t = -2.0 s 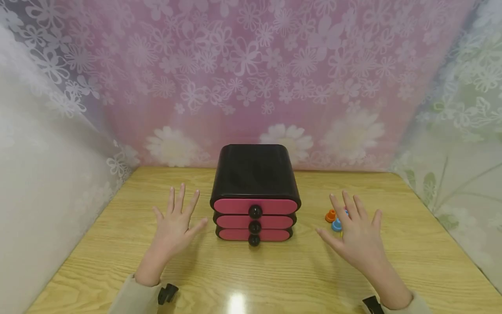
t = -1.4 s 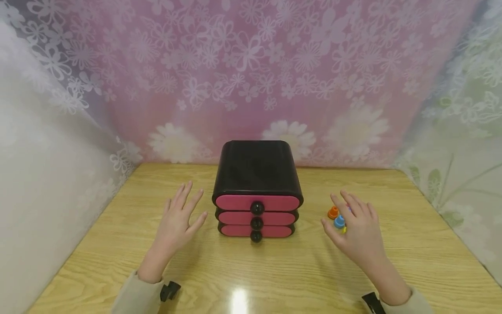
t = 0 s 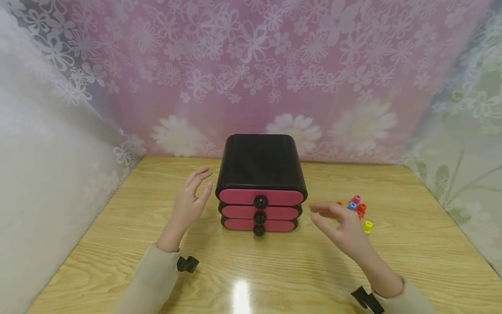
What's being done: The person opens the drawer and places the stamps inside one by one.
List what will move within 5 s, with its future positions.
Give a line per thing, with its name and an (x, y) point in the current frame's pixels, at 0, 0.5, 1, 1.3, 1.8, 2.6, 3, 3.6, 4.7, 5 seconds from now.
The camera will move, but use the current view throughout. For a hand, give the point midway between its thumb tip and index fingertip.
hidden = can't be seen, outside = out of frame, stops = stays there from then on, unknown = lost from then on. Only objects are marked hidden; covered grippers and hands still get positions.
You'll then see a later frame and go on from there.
pink drawer with black knob: (260, 197) (260, 197) (260, 197) (260, 197) (261, 197) (261, 202) (261, 205) (263, 212) (263, 219) (263, 219)
left hand: (218, 177) (226, 161) (238, 163) stops
right hand: (316, 213) (291, 215) (273, 214) (269, 211) (265, 203) (265, 208) (264, 217) (265, 236) (267, 250) (268, 250)

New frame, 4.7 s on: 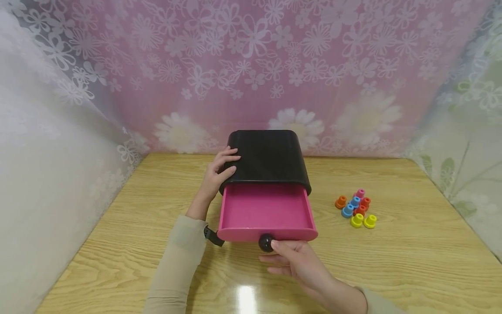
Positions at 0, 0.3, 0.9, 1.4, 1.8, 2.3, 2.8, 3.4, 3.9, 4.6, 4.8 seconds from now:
right hand: (271, 245) (272, 246) (271, 251) (284, 254) (308, 236) (350, 194) (367, 180) (371, 199) (372, 202) (374, 203) (376, 200)

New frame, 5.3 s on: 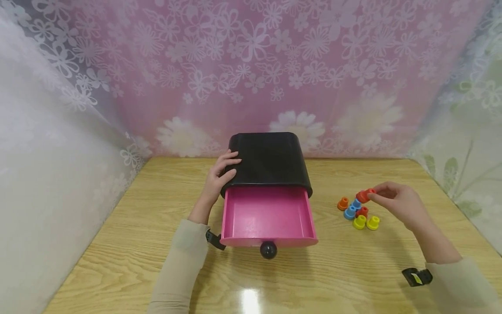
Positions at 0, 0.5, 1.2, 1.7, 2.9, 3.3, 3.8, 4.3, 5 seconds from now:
red stamp: (365, 195) (354, 194) (327, 195) (301, 201) (250, 215) (245, 218) (244, 223) stops
right hand: (374, 194) (363, 192) (335, 193) (308, 200) (255, 215) (250, 218) (248, 222) stops

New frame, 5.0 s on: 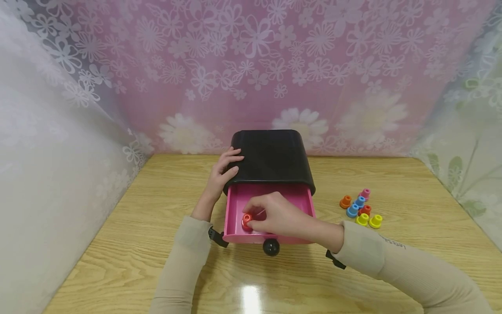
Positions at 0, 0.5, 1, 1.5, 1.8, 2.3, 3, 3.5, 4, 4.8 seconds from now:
right hand: (251, 221) (256, 219) (263, 215) (270, 211) (275, 210) (285, 207) (303, 203) (321, 200) (340, 203) (359, 203)

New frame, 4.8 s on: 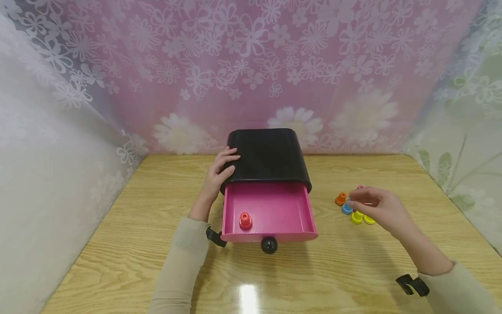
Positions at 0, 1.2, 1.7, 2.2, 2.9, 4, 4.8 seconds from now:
blue stamp: (355, 198) (355, 198) (355, 198) (355, 198) (354, 198) (356, 189) (345, 187)
right hand: (354, 200) (367, 193) (362, 192) (359, 194) (357, 196) (362, 186) (354, 186)

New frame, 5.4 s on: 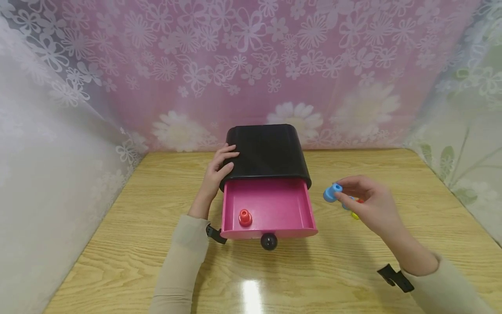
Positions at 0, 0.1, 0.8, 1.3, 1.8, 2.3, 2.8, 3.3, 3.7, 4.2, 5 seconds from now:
blue stamp: (332, 193) (329, 195) (303, 202) (292, 204) (289, 207) (286, 213) stops
right hand: (341, 190) (338, 192) (310, 199) (298, 202) (294, 206) (291, 215) (290, 215) (290, 215) (291, 215) (293, 228) (280, 259)

